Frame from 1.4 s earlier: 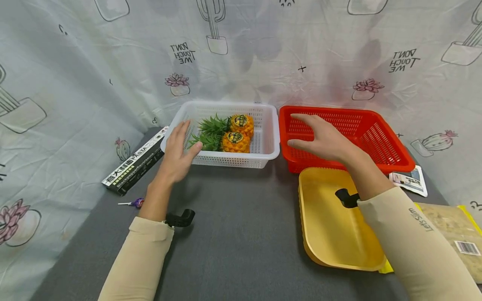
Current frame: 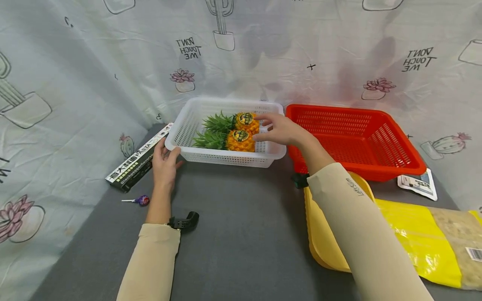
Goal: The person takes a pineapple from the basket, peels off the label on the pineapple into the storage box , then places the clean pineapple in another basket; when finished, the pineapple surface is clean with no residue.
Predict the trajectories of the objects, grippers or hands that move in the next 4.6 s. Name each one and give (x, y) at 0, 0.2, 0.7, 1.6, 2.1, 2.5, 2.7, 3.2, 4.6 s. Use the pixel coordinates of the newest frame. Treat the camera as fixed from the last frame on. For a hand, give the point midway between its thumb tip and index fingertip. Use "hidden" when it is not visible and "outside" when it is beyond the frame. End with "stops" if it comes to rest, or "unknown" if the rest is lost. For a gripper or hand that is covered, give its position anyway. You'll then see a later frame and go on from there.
small pineapple with green crown: (230, 140) (230, 140) (229, 140) (228, 140) (229, 135) (233, 126) (236, 124) (241, 145) (248, 189)
round yellow and black sticker label: (240, 135) (240, 135) (241, 135) (240, 135) (243, 126) (247, 117) (252, 115) (259, 137) (262, 179)
right hand: (252, 129) (245, 132) (239, 138) (235, 139) (238, 133) (242, 122) (246, 121) (254, 144) (257, 187)

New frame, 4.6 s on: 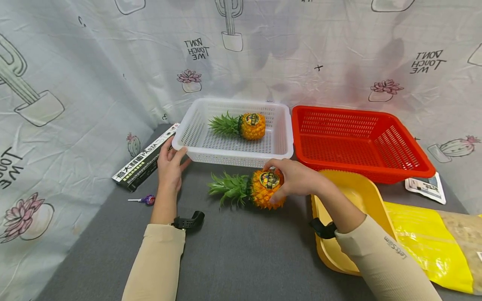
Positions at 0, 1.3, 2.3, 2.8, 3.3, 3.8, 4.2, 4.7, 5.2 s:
round yellow and black sticker label: (270, 180) (270, 180) (269, 182) (270, 183) (271, 180) (277, 177) (292, 177) (314, 184) (326, 193)
left hand: (176, 141) (224, 148) (260, 185) stops
right hand: (264, 187) (266, 187) (269, 180) (271, 180) (272, 174) (279, 170) (293, 171) (314, 176) (326, 186)

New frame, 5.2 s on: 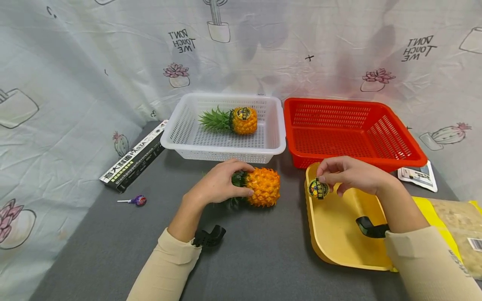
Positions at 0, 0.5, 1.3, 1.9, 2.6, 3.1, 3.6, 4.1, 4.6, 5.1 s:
round yellow and black sticker label: (319, 188) (321, 191) (318, 198) stops
right hand: (319, 180) (322, 185) (318, 191) (320, 191) (305, 178) (279, 171) (261, 178) (258, 183) stops

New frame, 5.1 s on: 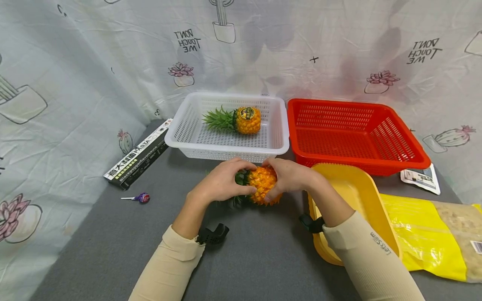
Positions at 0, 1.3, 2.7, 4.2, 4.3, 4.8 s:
small pineapple with green crown: (253, 184) (286, 187) (368, 138) (348, 125) (343, 126) (338, 126)
left hand: (254, 180) (217, 145) (219, 148) stops
right hand: (261, 184) (293, 183) (379, 136) (360, 125) (356, 125) (350, 126)

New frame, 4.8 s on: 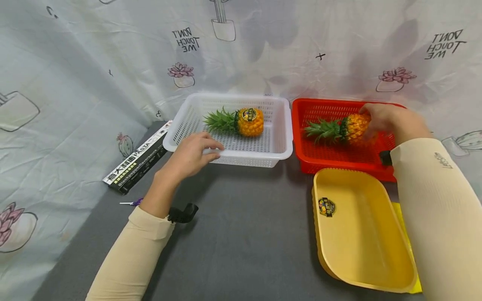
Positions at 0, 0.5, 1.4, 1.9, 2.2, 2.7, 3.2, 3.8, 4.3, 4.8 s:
right hand: (361, 127) (365, 127) (371, 122) (366, 110) (356, 105) (330, 108) (300, 103) (268, 106) (254, 114) (253, 115)

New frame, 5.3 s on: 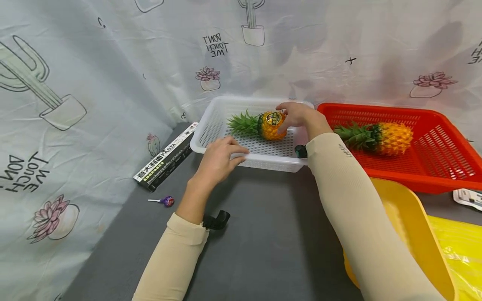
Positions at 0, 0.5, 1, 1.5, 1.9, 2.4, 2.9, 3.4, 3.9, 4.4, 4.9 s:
small pineapple with green crown: (263, 125) (263, 125) (262, 123) (264, 119) (271, 117) (279, 117) (301, 129) (309, 145) (309, 174) (298, 191) (289, 197)
right hand: (275, 120) (274, 123) (274, 119) (277, 114) (286, 112) (295, 111) (319, 125) (330, 144) (330, 172) (318, 189) (305, 192)

